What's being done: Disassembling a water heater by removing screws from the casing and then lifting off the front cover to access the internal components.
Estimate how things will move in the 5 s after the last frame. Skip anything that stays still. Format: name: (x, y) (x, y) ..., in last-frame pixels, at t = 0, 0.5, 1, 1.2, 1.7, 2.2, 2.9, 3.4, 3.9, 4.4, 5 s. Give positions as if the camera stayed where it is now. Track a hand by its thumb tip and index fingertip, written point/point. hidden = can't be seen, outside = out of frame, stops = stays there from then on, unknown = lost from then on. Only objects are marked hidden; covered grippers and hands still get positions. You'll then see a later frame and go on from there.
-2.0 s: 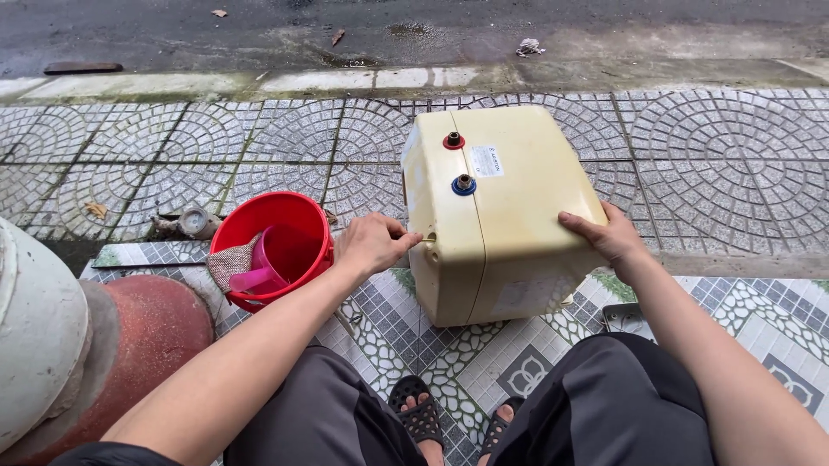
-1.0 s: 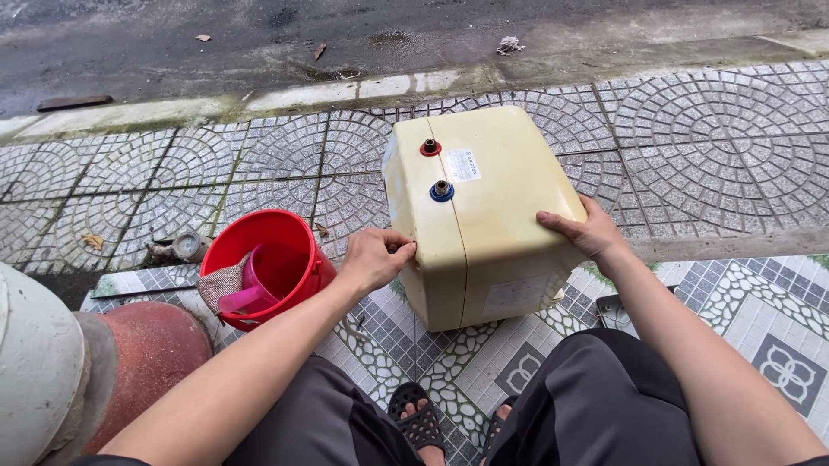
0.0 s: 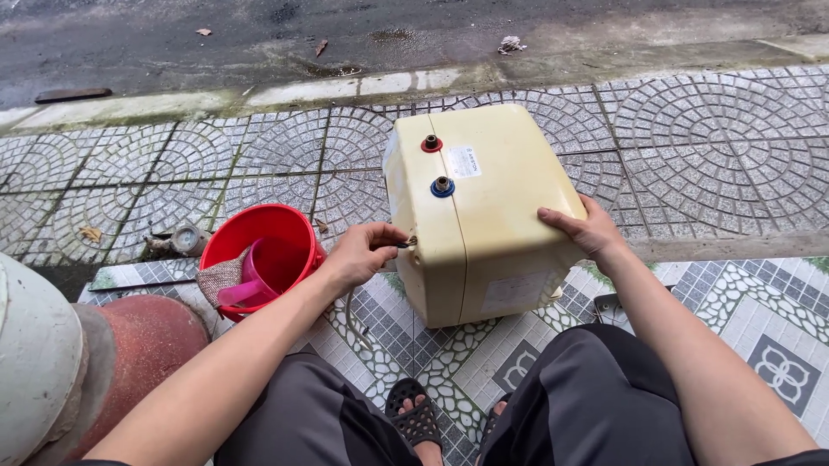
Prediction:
white power cord: (352, 293) (347, 297) (374, 289) (363, 291) (380, 287) (386, 253) (383, 270) (354, 303) (377, 303) (390, 252) (269, 304)
left hand: (398, 252)/(413, 237) (407, 245)/(407, 249) (408, 250)/(419, 240) (407, 244)/(408, 233) (401, 265)/(410, 243) (407, 253)/(409, 246) (407, 267)/(410, 244) (416, 238)/(413, 237) (399, 263)/(409, 237) (405, 248)/(405, 257) (405, 255)/(404, 249)
right hand: (529, 214)/(562, 196) (535, 213)/(567, 197) (537, 212)/(567, 197) (537, 212)/(566, 199) (545, 211)/(568, 206) (544, 210)/(567, 205) (545, 212)/(566, 207) (544, 211)/(569, 204) (558, 206)/(570, 209) (566, 206)/(571, 217) (565, 207)/(569, 219)

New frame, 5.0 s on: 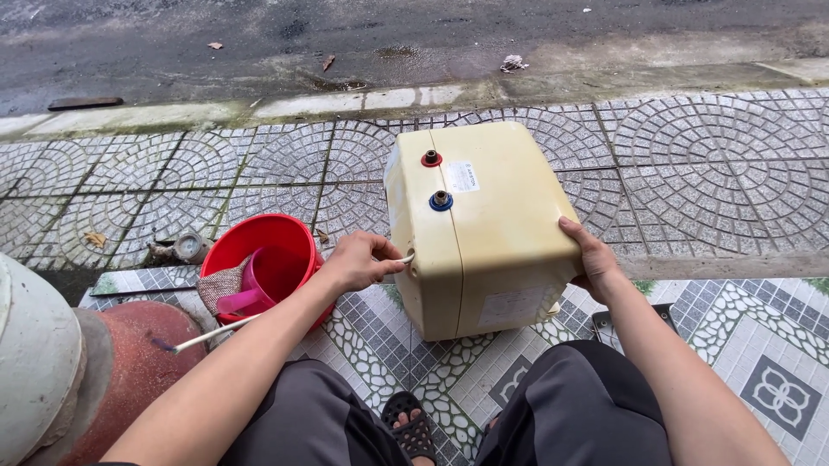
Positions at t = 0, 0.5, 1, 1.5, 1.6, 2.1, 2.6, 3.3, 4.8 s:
white power cord: (266, 315) (321, 324) (323, 326) (332, 307) (267, 315) (338, 313) (318, 327) (349, 282) (269, 300)
left hand: (402, 268)/(401, 262) (402, 255)/(401, 267) (405, 259)/(405, 266) (410, 269)/(402, 269) (406, 275)/(399, 259) (404, 257)/(406, 271) (401, 261)/(398, 252) (406, 262)/(401, 255) (386, 266)/(387, 273)
right hand: (561, 224)/(566, 236) (561, 223)/(565, 237) (560, 224)/(564, 238) (559, 222)/(563, 237) (559, 223)/(564, 238) (560, 222)/(563, 238) (559, 223)/(563, 238) (580, 255)/(581, 259) (578, 263)/(576, 265)

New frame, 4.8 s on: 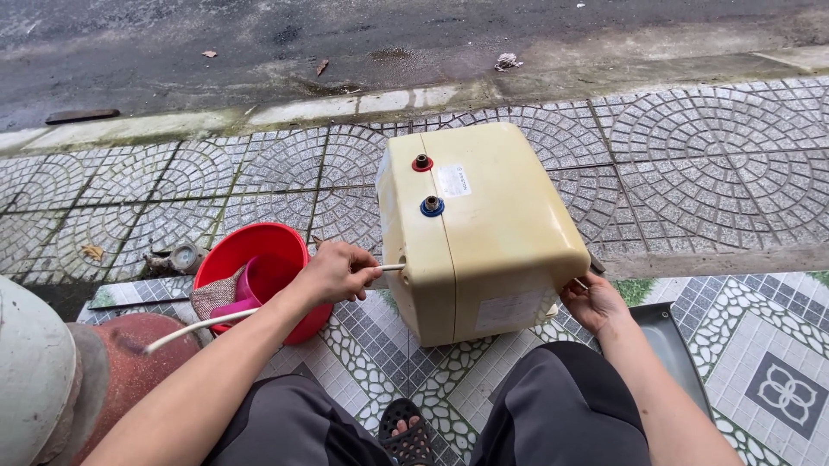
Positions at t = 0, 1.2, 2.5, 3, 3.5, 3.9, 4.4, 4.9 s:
white power cord: (259, 311) (306, 320) (364, 272) (271, 305) (288, 295) (360, 276) (273, 280) (270, 282)
left hand: (377, 272)/(379, 280) (379, 268)/(379, 286) (364, 273)/(368, 280) (365, 275)/(365, 268) (349, 268)/(354, 259) (348, 288)/(346, 275) (353, 268)/(352, 270) (367, 273)/(353, 267)
right hand: (575, 263)/(574, 266) (573, 262)/(572, 266) (379, 269)/(392, 271) (384, 277)/(387, 269) (382, 265)/(394, 268) (389, 274)/(387, 271) (386, 278)/(390, 277) (377, 271)/(378, 268)

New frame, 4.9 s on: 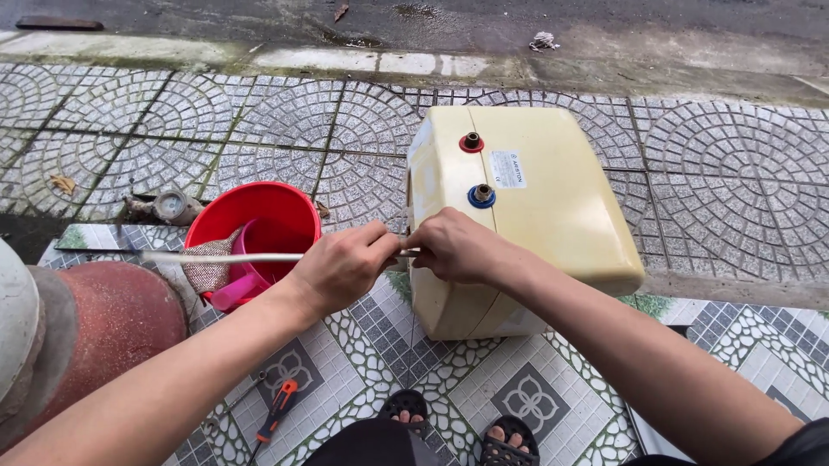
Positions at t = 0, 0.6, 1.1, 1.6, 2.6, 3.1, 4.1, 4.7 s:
white power cord: (288, 258) (309, 331) (285, 280) (308, 274) (306, 301) (359, 337) (394, 274) (387, 262)
left hand: (401, 261)/(386, 252) (398, 267)/(397, 282) (399, 260)/(395, 258) (404, 256)/(398, 283) (396, 259)/(398, 273) (405, 269)/(415, 289) (410, 272)/(406, 269) (408, 250)/(399, 272)
right hand: (411, 259)/(412, 257) (431, 260)/(428, 262) (426, 262)/(426, 251) (425, 258)/(422, 259) (437, 251)/(423, 243) (626, 267)/(613, 264) (611, 279)/(598, 278) (606, 281)/(597, 279)

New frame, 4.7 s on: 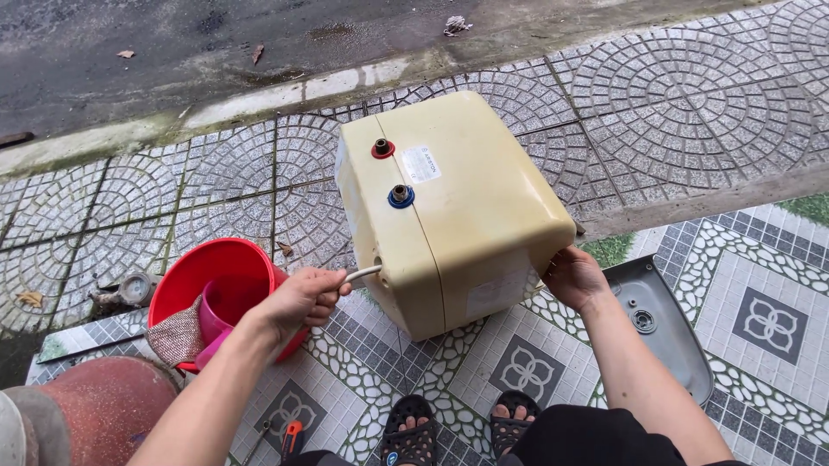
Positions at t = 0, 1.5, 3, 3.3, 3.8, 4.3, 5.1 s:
cream water heater: (451, 211) (450, 213) (450, 215) (451, 212) (443, 212) (433, 210) (432, 214)
white power cord: (330, 287) (308, 331) (328, 298) (342, 275) (319, 305) (305, 288) (208, 346)
left hand: (348, 270)/(345, 293) (352, 271)/(353, 297) (355, 293)/(348, 287) (351, 277)/(345, 278) (360, 269)/(355, 296) (346, 251)/(340, 280) (213, 352)/(213, 384)
right hand: (555, 240)/(547, 240) (558, 242)/(553, 244) (584, 217)/(582, 221) (394, 310)/(369, 245) (400, 314)/(366, 244) (373, 303)/(339, 238) (402, 261)/(388, 220)

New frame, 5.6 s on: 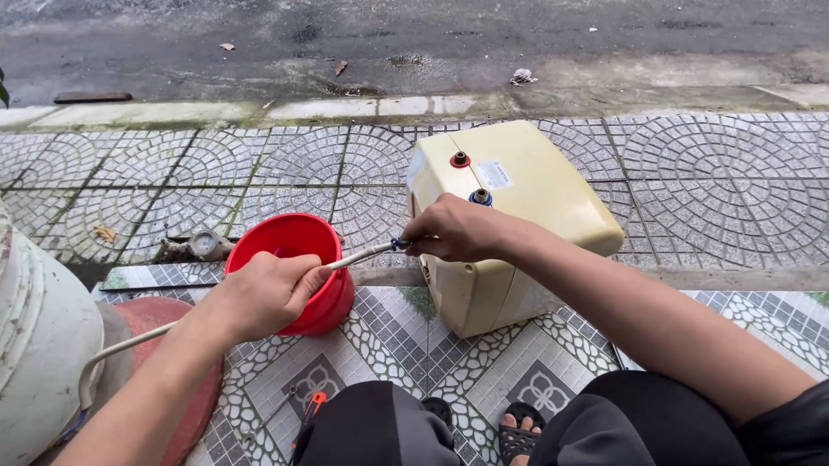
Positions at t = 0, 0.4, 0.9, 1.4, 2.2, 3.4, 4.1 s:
white power cord: (240, 299) (256, 302) (275, 329) (303, 318) (318, 310) (415, 270) (431, 265)
left hand: (324, 268)/(307, 300) (331, 276)/(316, 303) (388, 266)/(392, 237) (403, 244)/(397, 239) (413, 258)/(409, 249) (437, 262)/(436, 265) (451, 259)/(452, 255)
right hand: (408, 249)/(412, 255) (422, 242)/(415, 251) (426, 231)/(427, 250) (422, 242)/(427, 241) (428, 266)/(427, 254) (462, 297)/(449, 236) (469, 295)/(447, 235)

